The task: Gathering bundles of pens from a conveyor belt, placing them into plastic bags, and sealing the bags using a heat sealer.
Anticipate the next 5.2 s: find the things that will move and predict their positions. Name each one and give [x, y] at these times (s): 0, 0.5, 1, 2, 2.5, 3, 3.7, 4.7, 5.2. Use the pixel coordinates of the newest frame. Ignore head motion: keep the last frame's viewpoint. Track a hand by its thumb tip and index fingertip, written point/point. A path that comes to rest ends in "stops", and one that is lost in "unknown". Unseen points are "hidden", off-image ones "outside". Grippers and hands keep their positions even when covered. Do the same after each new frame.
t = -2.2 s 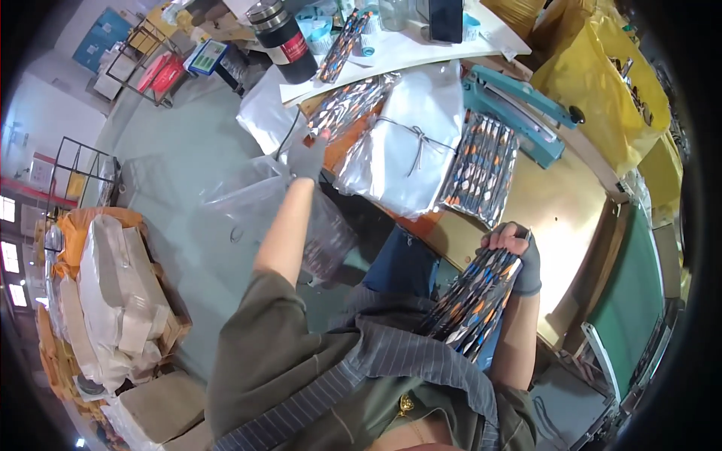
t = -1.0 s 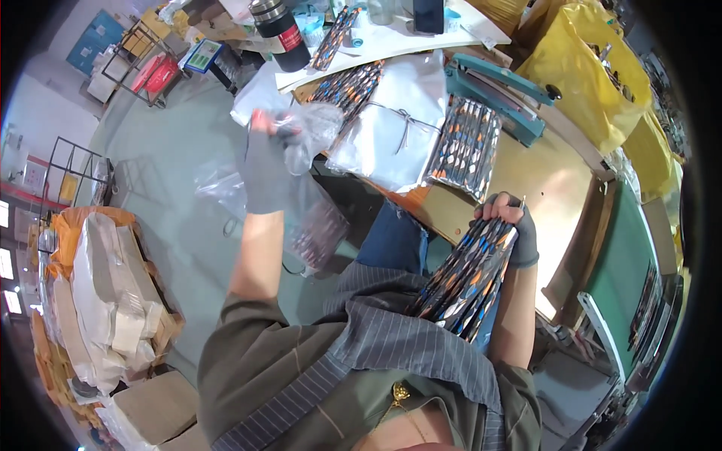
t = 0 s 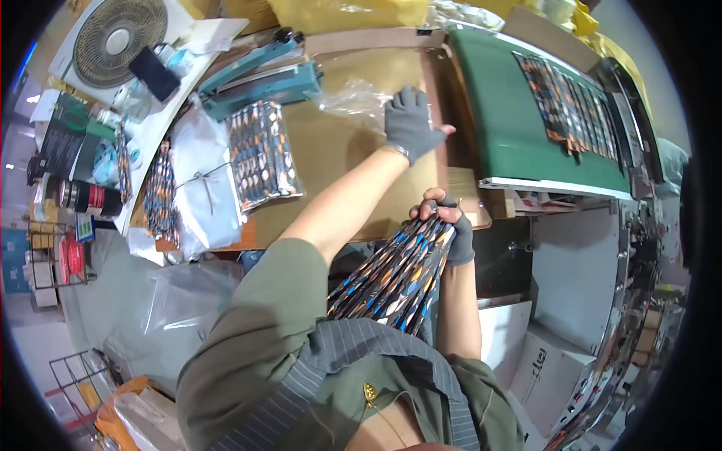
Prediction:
bundle of patterned wrapped sticks: [397, 276] [365, 268] [336, 273] [336, 183] [293, 175] [282, 140] [278, 141] [200, 202] [112, 309]
small clear plastic bag: [359, 104] [365, 143] [323, 263] [335, 176] [291, 169] [281, 136] [277, 138] [196, 197] [110, 307]
sealed pack of patterned sticks: [263, 153] [263, 153] [263, 153] [263, 153] [263, 153] [263, 153] [263, 153] [208, 231] [117, 319]
teal heat sealer: [262, 81] [262, 81] [262, 81] [262, 81] [262, 81] [244, 82] [255, 87] [263, 79] [263, 79]
large clear plastic sack: [192, 295] [192, 295] [192, 295] [192, 295] [192, 295] [192, 295] [192, 295] [197, 300] [203, 314]
left hand: [440, 130]/[419, 98] [377, 200]/[373, 199] [337, 321]/[328, 320] [285, 129]/[286, 134] [252, 158]/[233, 110] [270, 113]/[274, 118] [238, 134]/[239, 138] [130, 309]/[130, 334] [165, 339]/[168, 333]
right hand: [444, 210]/[428, 200] [371, 180]/[354, 160] [365, 284]/[353, 278] [426, 127]/[425, 120] [302, 102]/[337, 124] [252, 23]/[274, 15] [299, 52]/[310, 51] [217, 216]/[225, 192] [136, 318]/[112, 290]

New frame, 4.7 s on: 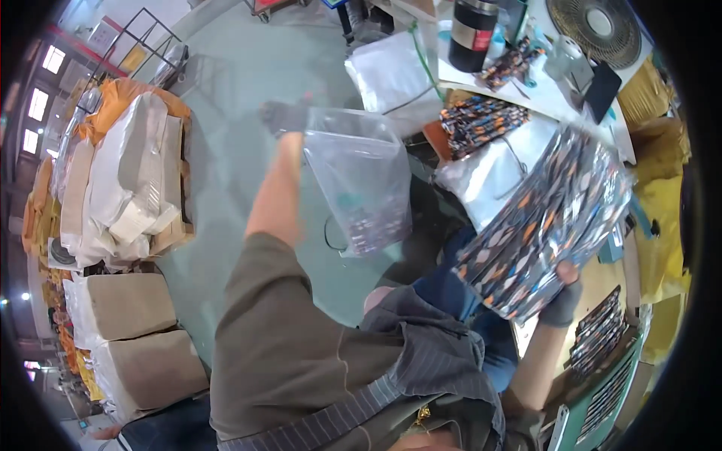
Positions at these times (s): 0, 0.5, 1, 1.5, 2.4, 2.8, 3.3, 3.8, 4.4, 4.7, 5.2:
bundle of patterned wrapped sticks: [547, 220] [345, 91] [351, 202] hidden hidden hidden hidden hidden hidden hidden hidden
small clear plastic bag: [551, 214] [345, 87] [348, 201] hidden hidden hidden hidden hidden hidden hidden hidden
sealed pack of patterned sticks: [530, 242] [334, 105] [352, 172] hidden hidden hidden hidden hidden hidden hidden hidden
large clear plastic sack: [359, 180] [356, 200] [355, 242] [371, 237] [355, 193] stops
bundle of patterned wrapped sticks: [598, 333] [598, 333] [598, 333] [598, 333] [592, 326] [580, 317] [607, 308] [537, 343] [510, 340] [493, 324] [509, 334]
small clear plastic bag: hidden hidden hidden hidden hidden hidden hidden hidden [529, 185] [540, 251] [550, 312]
left hand: [306, 95]/[268, 103] [302, 163]/[308, 162] [302, 224]/[311, 228] [276, 238]/[292, 234] [483, 227]/[485, 201] [593, 278]/[582, 268] [594, 335]/[621, 291] [557, 344]/[569, 336] [542, 174]/[537, 190] [548, 217]/[546, 228] [540, 315]/[524, 316]
right hand: [561, 267]/[555, 240] [359, 142]/[380, 88] [375, 227]/[381, 183] [418, 219]/[418, 217] [610, 309]/[622, 321] [602, 333]/[602, 348] [603, 329]/[615, 309] [587, 322]/[611, 291] [567, 301]/[564, 272] [553, 300]/[554, 289] [550, 339]/[537, 318]

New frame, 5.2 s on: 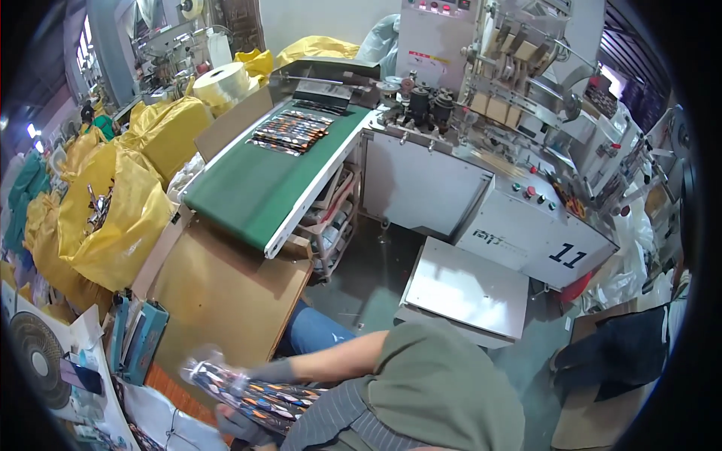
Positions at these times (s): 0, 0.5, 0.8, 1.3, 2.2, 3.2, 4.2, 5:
bundle of patterned wrapped sticks: [262, 397] [193, 373] [156, 334] [130, 393] [160, 363] [176, 365] stops
small clear plastic bag: [220, 378] [194, 360] [162, 331] [135, 391] [162, 362] [175, 364] stops
left hand: [222, 406]/[239, 401] [168, 349]/[168, 357] [149, 315]/[150, 317] [129, 337]/[139, 336] [162, 351]/[162, 350] [184, 386]/[169, 383] [196, 379]/[190, 376] [188, 388]/[199, 373]
right hand: [230, 373]/[232, 384] [192, 343]/[188, 333] [171, 262]/[170, 262] [143, 328]/[129, 306] [135, 298]/[140, 292] [232, 364]/[221, 342] [200, 371]/[208, 369] [216, 370]/[226, 363]

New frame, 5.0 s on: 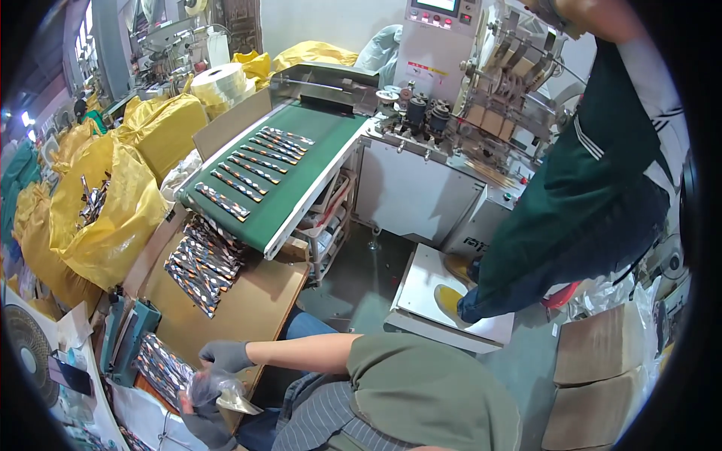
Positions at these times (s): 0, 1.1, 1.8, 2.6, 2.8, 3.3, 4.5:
bundle of patterned wrapped sticks: [206, 262] [206, 262] [206, 262] [206, 262] [200, 272] [197, 292] [253, 398]
small clear plastic bag: [220, 392] [187, 383] [185, 379] [180, 370] [163, 355] [162, 323] [177, 365]
left hand: [180, 393]/[190, 378] [215, 351]/[198, 349] [217, 352]/[200, 348] [217, 344]/[201, 343] [194, 323]/[187, 326] [170, 288]/[180, 282] [156, 368]/[148, 352]
right hand: [207, 375]/[216, 368] [247, 372]/[231, 353] [246, 372]/[228, 353] [218, 327]/[207, 299] [186, 257]/[187, 223] [176, 289]/[185, 287] [195, 378]/[184, 380]

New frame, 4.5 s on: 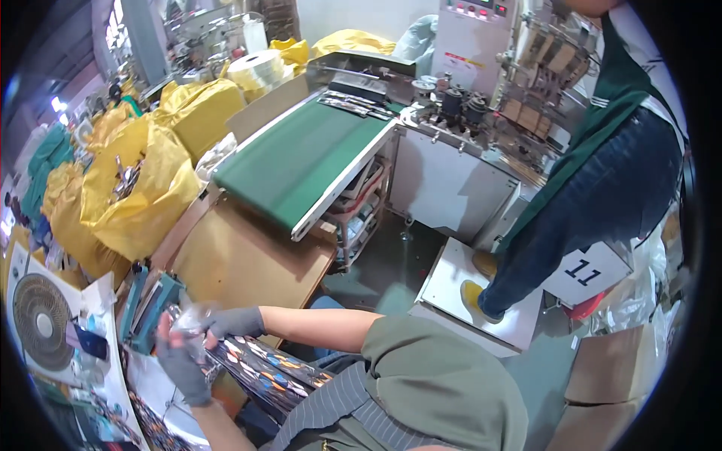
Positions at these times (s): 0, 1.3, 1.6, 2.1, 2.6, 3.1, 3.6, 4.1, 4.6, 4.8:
bundle of patterned wrapped sticks: [265, 372] [206, 282] [182, 325] [199, 334] [180, 339] stops
small clear plastic bag: [194, 329] [201, 279] [179, 327] [193, 332] [177, 337] stops
patterned chopstick wrapper: hidden hidden hidden hidden hidden hidden [235, 184] [216, 281] [214, 333] [213, 336]
patterned chopstick wrapper: hidden hidden hidden hidden hidden hidden hidden [208, 278] [173, 320] [171, 322]
bare wooden chopsticks: hidden hidden hidden hidden hidden hidden hidden hidden [198, 293] [169, 304]
left hand: [173, 333]/[169, 318] [167, 286]/[173, 293] [166, 292]/[174, 292] [184, 315]/[184, 317] [166, 329]/[169, 332] [169, 353]/[161, 352] [183, 288]/[204, 289] [226, 316]/[246, 318] [216, 357]/[234, 361] [216, 354]/[235, 360]
right hand: [211, 347]/[200, 348] [213, 224]/[214, 226] [181, 286]/[168, 252] [144, 250]/[152, 242] [159, 278]/[162, 277] [178, 215]/[191, 207] [258, 175]/[257, 172] [214, 229]/[213, 224] [209, 323]/[210, 321] [175, 284]/[186, 291]

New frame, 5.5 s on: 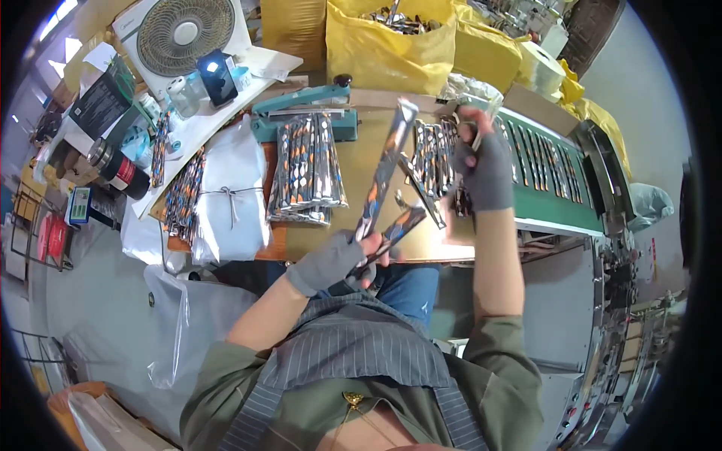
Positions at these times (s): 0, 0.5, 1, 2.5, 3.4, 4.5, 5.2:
patterned chopstick wrapper: [397, 231] [408, 246] [407, 230] [441, 215] [465, 249] hidden hidden
patterned chopstick wrapper: [385, 167] [413, 217] [413, 204] [447, 192] [472, 239] hidden hidden
bare wooden chopsticks: [483, 130] [438, 187] [515, 157] [606, 362] hidden hidden hidden
bundle of patterned wrapped sticks: [438, 158] [438, 158] [438, 158] [438, 158] [438, 158] [445, 158] [423, 174]
left hand: [377, 239]/[383, 262] [385, 243]/[386, 273] [385, 238]/[387, 264] [441, 226]/[433, 240] [450, 264]/[448, 270] [196, 181]/[192, 179] [398, 156]/[393, 170]
right hand: [484, 115]/[465, 113] [401, 222]/[391, 202] [552, 138]/[543, 140] [612, 274]/[610, 270] [508, 303]/[511, 289] [443, 162]/[441, 160] [438, 146]/[463, 152]

